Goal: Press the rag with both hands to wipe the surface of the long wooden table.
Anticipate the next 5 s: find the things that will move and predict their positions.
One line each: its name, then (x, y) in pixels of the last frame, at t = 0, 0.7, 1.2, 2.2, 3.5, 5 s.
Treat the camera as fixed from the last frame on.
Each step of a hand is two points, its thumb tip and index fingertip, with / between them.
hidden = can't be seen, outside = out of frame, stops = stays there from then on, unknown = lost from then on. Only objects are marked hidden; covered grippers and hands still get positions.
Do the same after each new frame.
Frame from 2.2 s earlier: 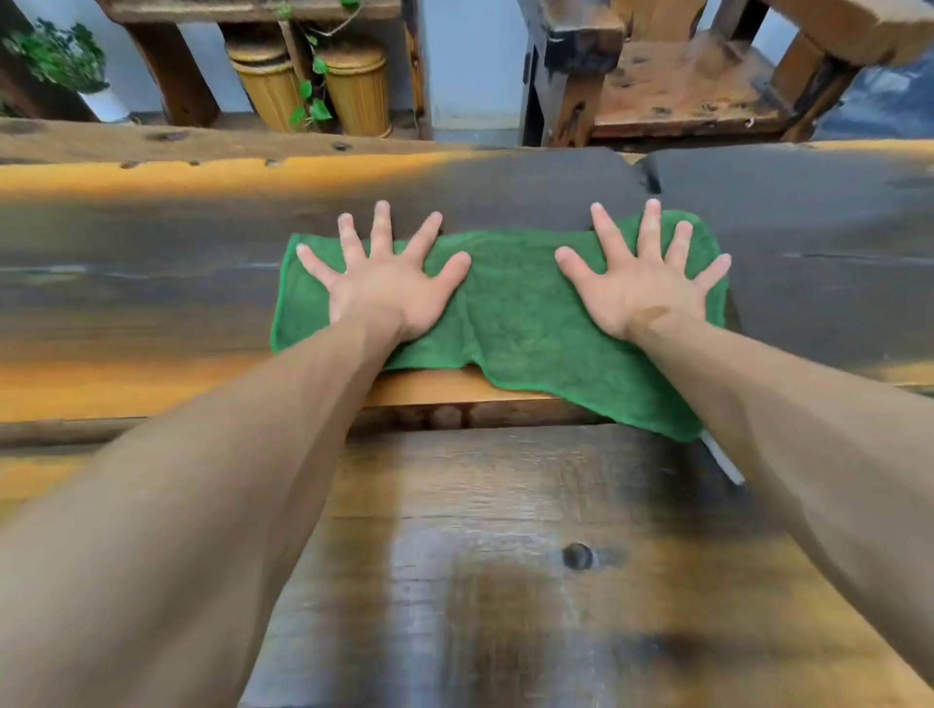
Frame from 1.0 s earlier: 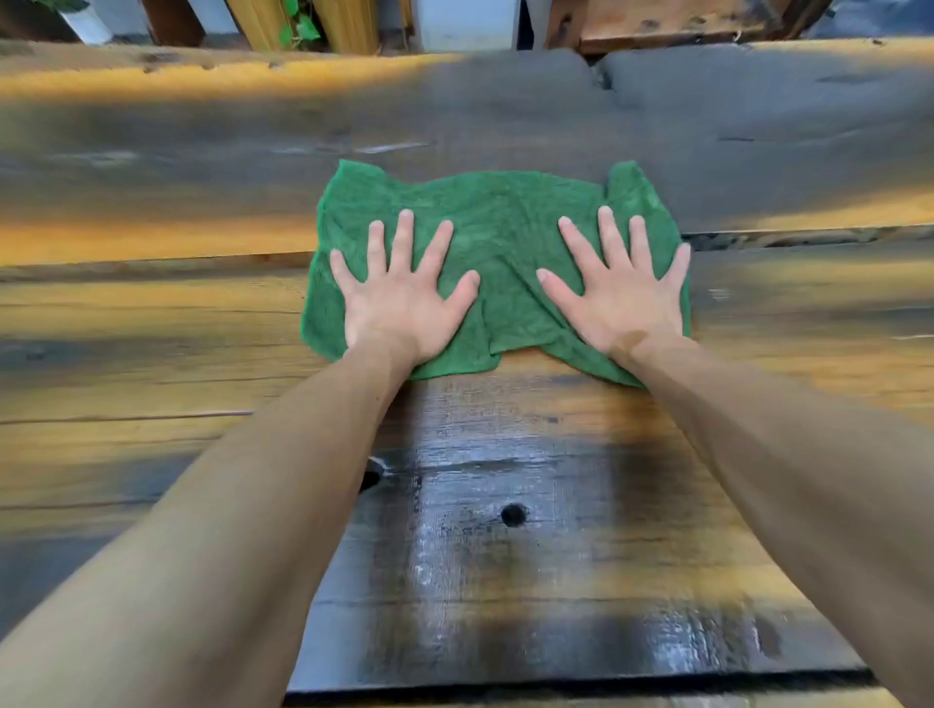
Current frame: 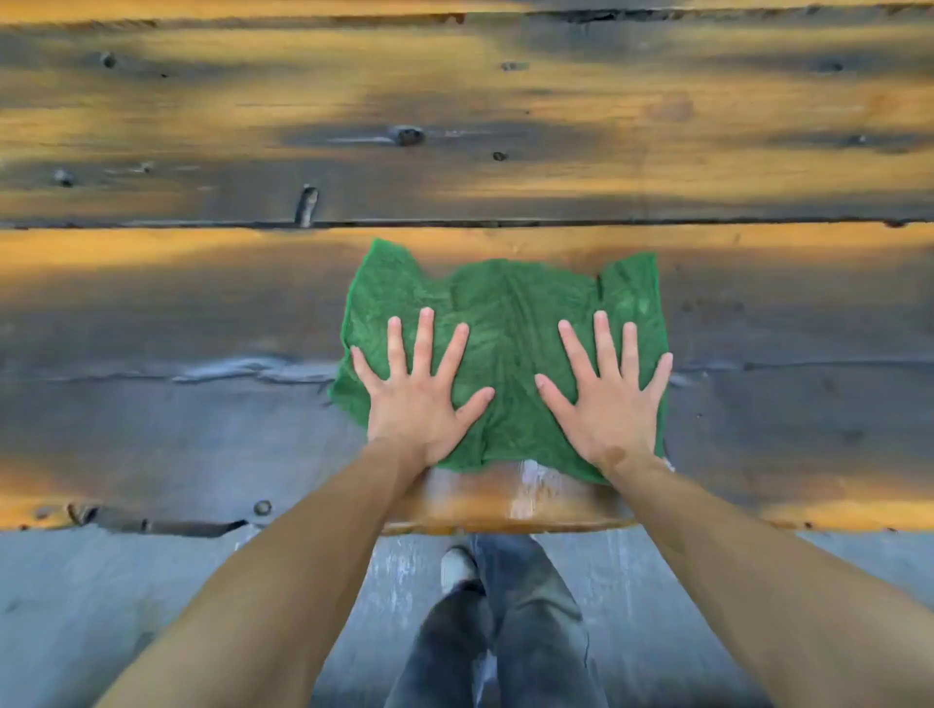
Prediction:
green rag: (505, 365) (567, 425) (625, 239) outside (686, 149) (739, 462)
left hand: (490, 395)/(460, 332) (545, 423)/(515, 357) (600, 210)/(573, 165) outside (666, 160)/(636, 120) (717, 452)/(674, 410)
right hand: (546, 386)/(572, 332) (621, 426)/(658, 375) (677, 199)/(702, 160) outside (723, 140)/(740, 98) (799, 456)/(817, 409)

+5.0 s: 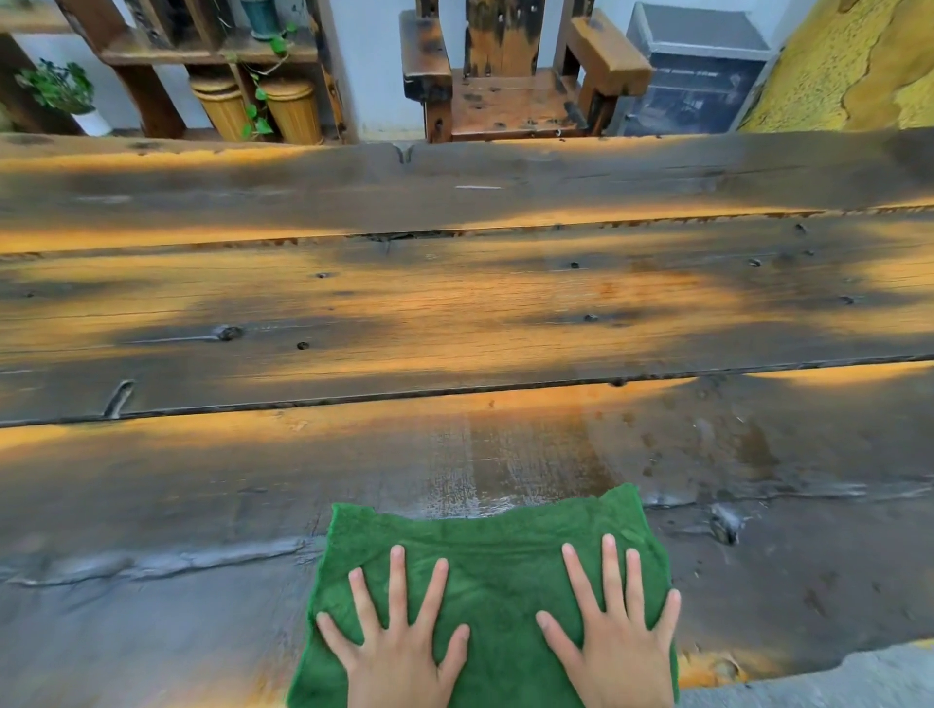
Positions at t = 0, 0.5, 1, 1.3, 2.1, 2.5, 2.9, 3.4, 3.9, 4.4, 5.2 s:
green rag: (493, 620) (513, 507) (530, 344) (519, 274) (508, 182) (506, 175) (516, 203) (534, 256) (574, 355) (650, 542) (678, 554)
left hand: (465, 613)/(443, 567) (487, 501)/(462, 465) (506, 325)/(484, 299) (500, 260)/(483, 237) (490, 167)/(477, 154) (476, 159)/(465, 167) (494, 195)/(477, 171) (518, 271)/(496, 246) (556, 374)/(525, 342) (627, 592)/(575, 543) (661, 543)/(614, 499)
right hand: (541, 609)/(570, 553) (554, 478)/(576, 438) (557, 311)/(572, 281) (546, 244)/(558, 222) (529, 165)/(542, 151) (532, 161)/(545, 149) (543, 188)/(554, 173) (570, 256)/(580, 233) (616, 358)/(628, 323) (732, 566)/(736, 504) (717, 524)/(739, 472)

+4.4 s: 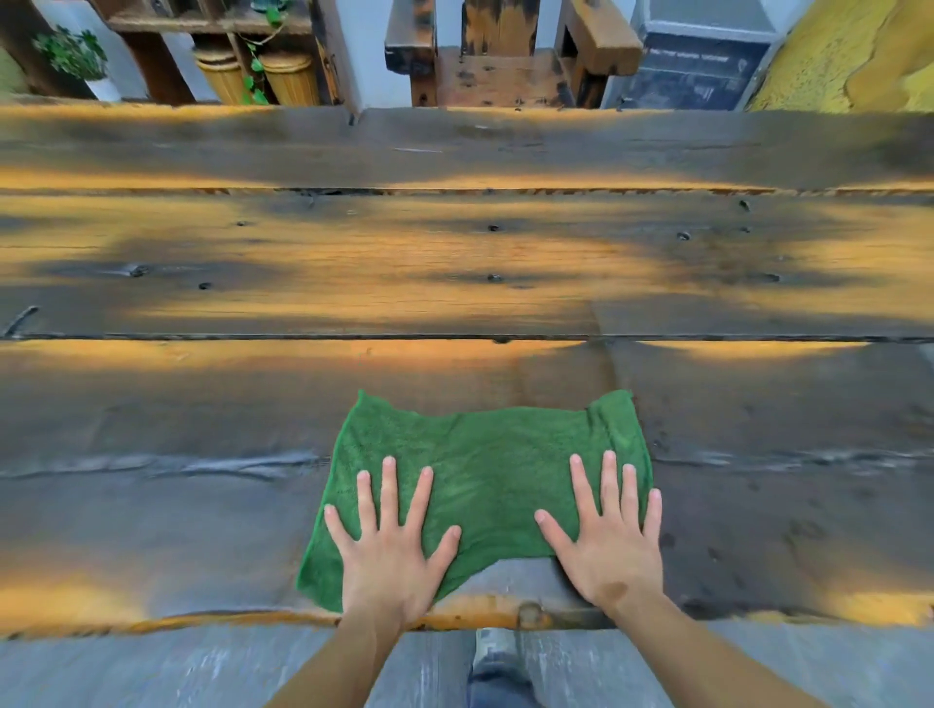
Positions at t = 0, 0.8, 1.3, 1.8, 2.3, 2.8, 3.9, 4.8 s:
green rag: (486, 489) (524, 507) (543, 352) (541, 233) (534, 162) (530, 142) (585, 294) (664, 560)
left hand: (453, 534)/(424, 488) (504, 494)/(476, 451) (521, 339)/(497, 304) (521, 215)/(502, 192) (516, 146)/(499, 131) (505, 128)/(493, 127) (562, 296)/(533, 270) (627, 603)/(567, 554)
right hand: (549, 513)/(582, 460) (570, 482)/(610, 435) (580, 317)/(621, 292) (565, 199)/(595, 180) (553, 136)/(579, 123) (556, 127)/(579, 114) (611, 291)/(636, 262) (733, 582)/(756, 517)

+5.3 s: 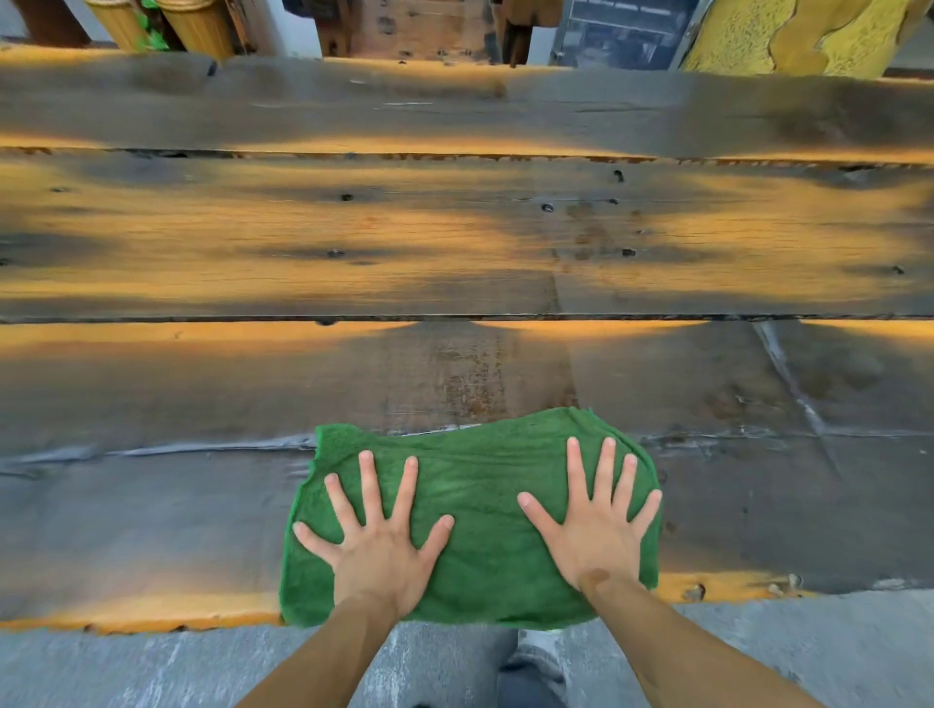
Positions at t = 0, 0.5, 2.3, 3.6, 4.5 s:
green rag: (477, 523) (508, 369) hidden (540, 241) (615, 535)
left hand: (446, 513)/(406, 458) (484, 341)/(452, 305) unknown
right hand: (527, 492)/(582, 441) (545, 320)/(581, 285) unknown

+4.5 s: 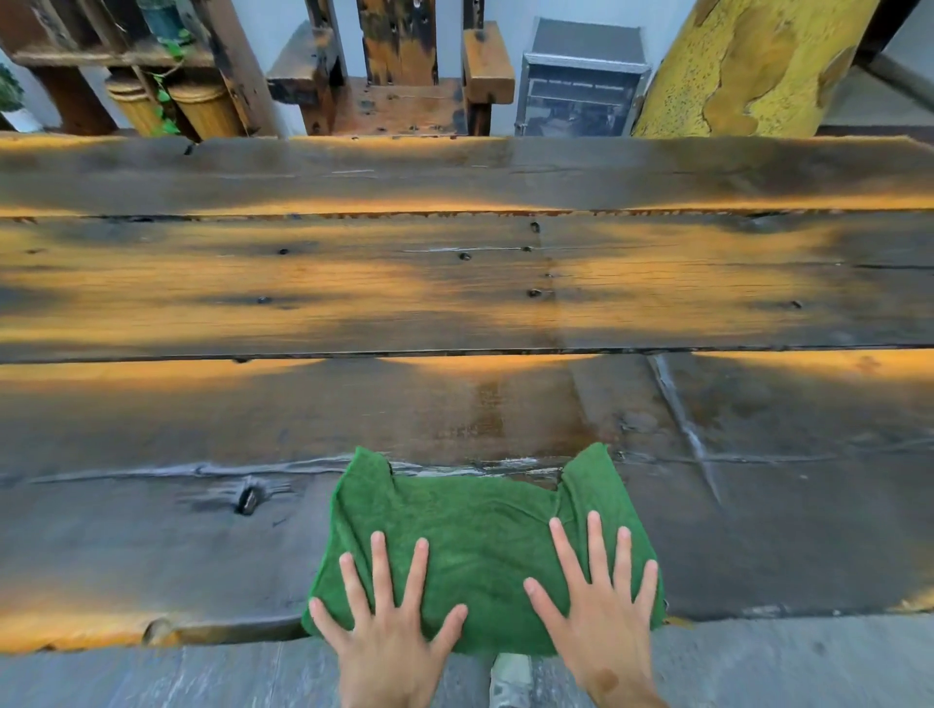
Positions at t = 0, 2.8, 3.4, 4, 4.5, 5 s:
green rag: (489, 562) hidden (556, 239) (590, 374) (631, 535) (683, 551)

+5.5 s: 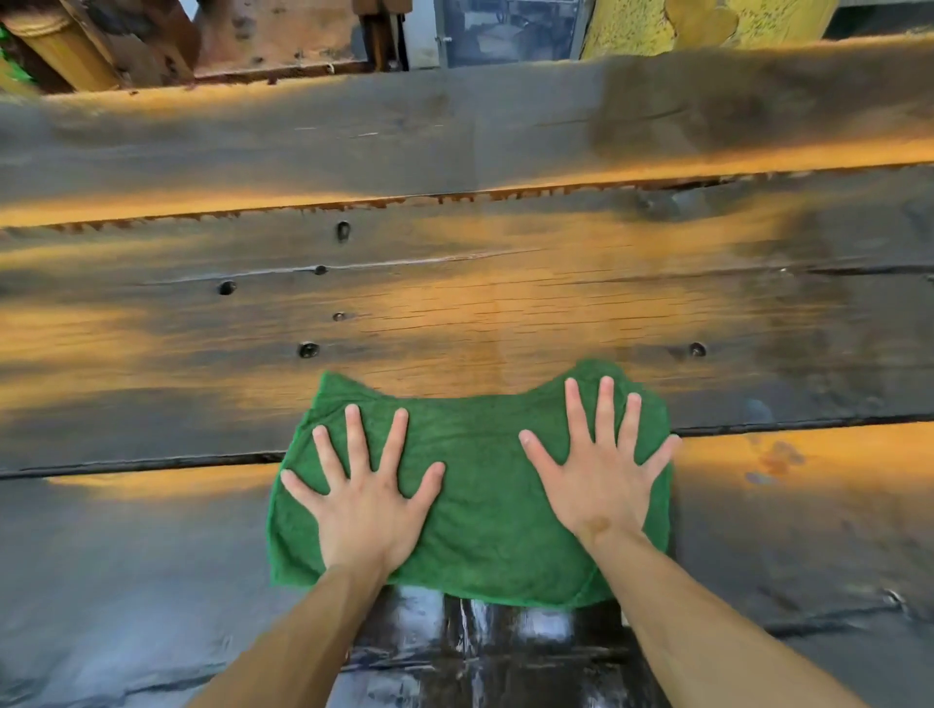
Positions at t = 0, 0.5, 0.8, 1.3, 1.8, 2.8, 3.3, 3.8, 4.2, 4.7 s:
green rag: (477, 493) (478, 309) (475, 227) (488, 128) (494, 165) (539, 409) (576, 638) outside outside (648, 554)
left hand: (436, 463)/(395, 410) (446, 277)/(414, 242) (447, 193)/(423, 167) (460, 116)/(433, 102) (474, 151)/(454, 127) (525, 417)/(488, 364) (559, 685)/(505, 597) outside outside/(566, 686) (623, 524)/(574, 473)
right hand: (530, 430)/(578, 380) (517, 251)/(554, 219) (513, 175)/(546, 148) (527, 113)/(553, 122) (519, 147)/(542, 122) (569, 404)/(589, 349) (626, 650)/(640, 559) outside outside/(737, 669) (711, 470)/(742, 412)

